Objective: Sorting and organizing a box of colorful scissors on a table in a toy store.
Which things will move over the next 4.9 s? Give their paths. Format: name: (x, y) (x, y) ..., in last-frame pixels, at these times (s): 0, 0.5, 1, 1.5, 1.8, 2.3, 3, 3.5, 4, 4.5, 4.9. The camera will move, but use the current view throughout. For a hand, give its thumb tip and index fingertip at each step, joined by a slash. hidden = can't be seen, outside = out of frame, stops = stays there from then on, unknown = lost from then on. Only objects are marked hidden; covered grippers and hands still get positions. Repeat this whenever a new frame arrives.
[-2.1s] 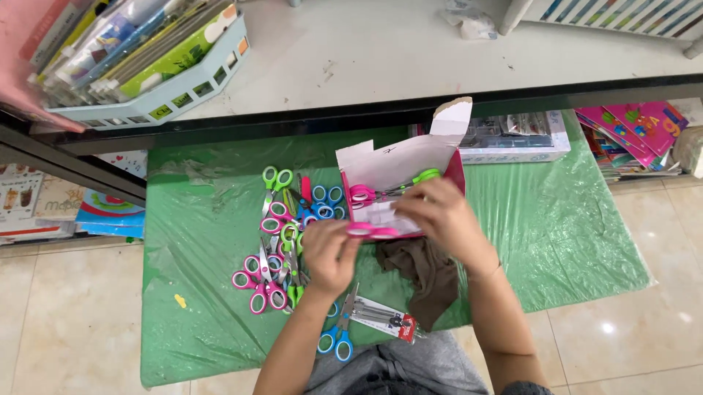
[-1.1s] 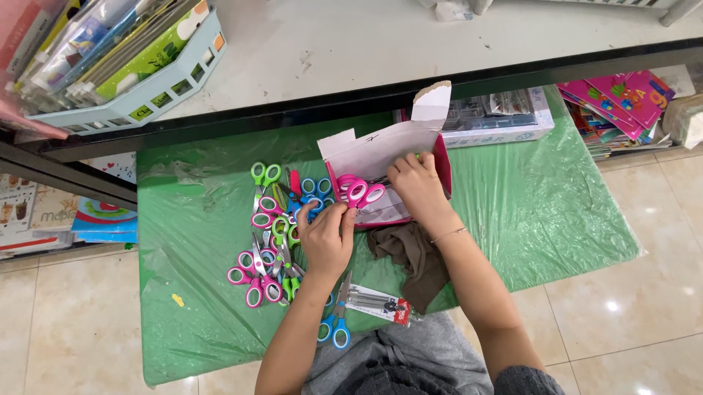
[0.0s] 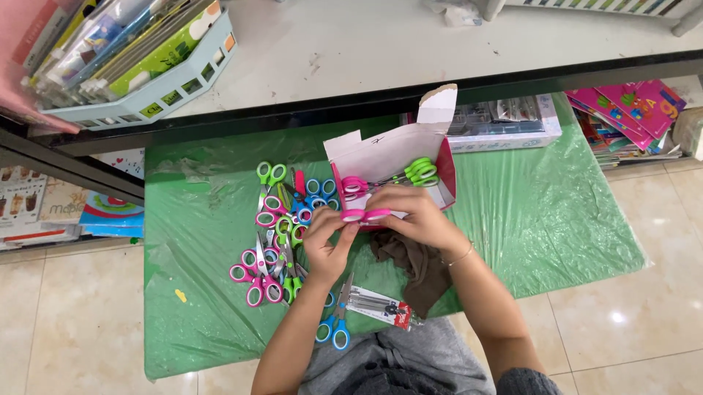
pink-handled scissors: (364, 216) (362, 195) (363, 197) (361, 192) (360, 190) (354, 189) stops
pink-handled scissors: (274, 215) (274, 215) (274, 215) (274, 215) (274, 215) (274, 215) (274, 215) (268, 213) (304, 232) (370, 200) (345, 210)
left hand: (357, 222)/(353, 218) (352, 215)/(344, 205) (346, 218)/(339, 191) (346, 217)/(340, 191) (345, 214)/(337, 193) (300, 206)/(298, 199) (337, 219)/(336, 197) (265, 208)/(251, 206) (317, 234)/(303, 231) (351, 217)/(350, 208) (353, 225)/(344, 205)
right hand: (375, 226)/(369, 213) (383, 205)/(380, 192) (392, 198)/(390, 196) (378, 197)/(387, 193) (378, 195)/(390, 191) (375, 196)/(369, 181) (373, 204)/(355, 183) (370, 196)/(360, 183) (372, 205)/(363, 179) (381, 206)/(384, 195) (361, 218)/(360, 203)

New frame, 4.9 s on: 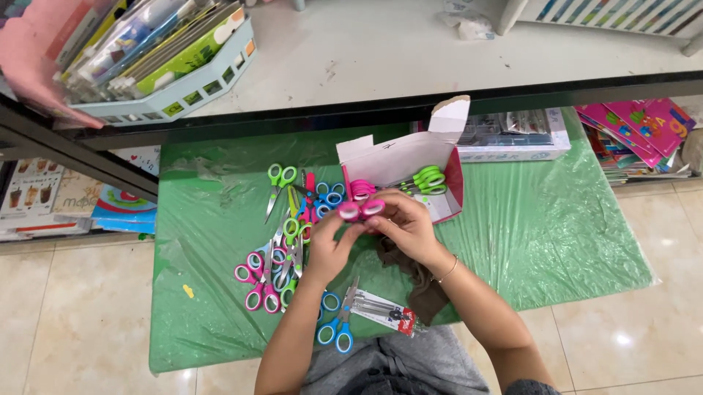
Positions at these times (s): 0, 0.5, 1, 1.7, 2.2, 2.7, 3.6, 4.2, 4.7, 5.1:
pink-handled scissors: (359, 212) (235, 204) (231, 206) (234, 216) (356, 218) (362, 215) (333, 194) (365, 190) (357, 197) (358, 199)
green-handled scissors: (279, 184) (274, 185) (284, 187) (299, 189) (414, 188) (415, 183) (402, 189) (414, 188) (424, 188) (424, 188)
left hand: (365, 228)/(358, 208) (240, 205)/(246, 204) (235, 210)/(240, 206) (231, 224)/(253, 212) (358, 222)/(352, 204) (359, 223)/(357, 206) (340, 207)/(344, 201) (346, 210)/(346, 200) (354, 215)/(351, 198) (349, 216)/(351, 201)
right hand: (373, 221)/(373, 207) (295, 194)/(288, 183) (279, 190)/(278, 182) (301, 191)/(297, 179) (425, 199)/(424, 188) (432, 186)/(430, 181) (399, 199)/(407, 186) (389, 193)/(391, 179) (378, 201)/(374, 197) (374, 207)/(383, 198)

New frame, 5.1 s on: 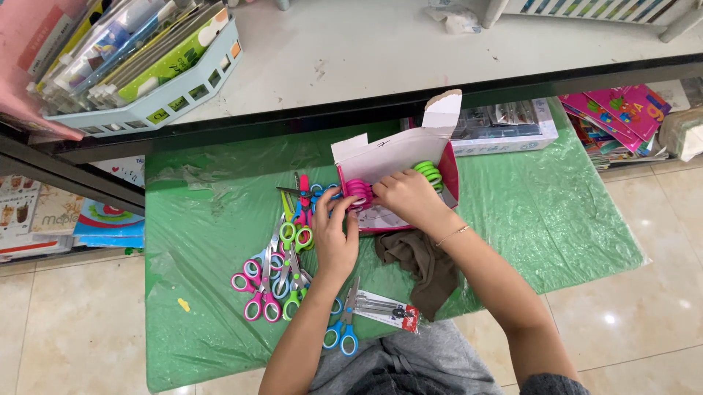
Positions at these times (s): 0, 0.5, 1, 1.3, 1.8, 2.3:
pink-handled scissors: (249, 278) (249, 278) (249, 278) (249, 278) (243, 281) (224, 267)
blue-handled scissors: (343, 328) (343, 328) (343, 328) (338, 318) (341, 301) (344, 297)
left hand: (353, 214)/(354, 199) (341, 208)/(330, 187) (323, 247)/(319, 238) (240, 285)/(229, 275) (259, 276)/(236, 272) (229, 263)/(210, 257)
right hand: (376, 204)/(385, 195) (370, 207)/(362, 175) (356, 249)/(351, 234) (343, 331)/(319, 306) (342, 302)/(332, 288) (291, 232)/(281, 206)

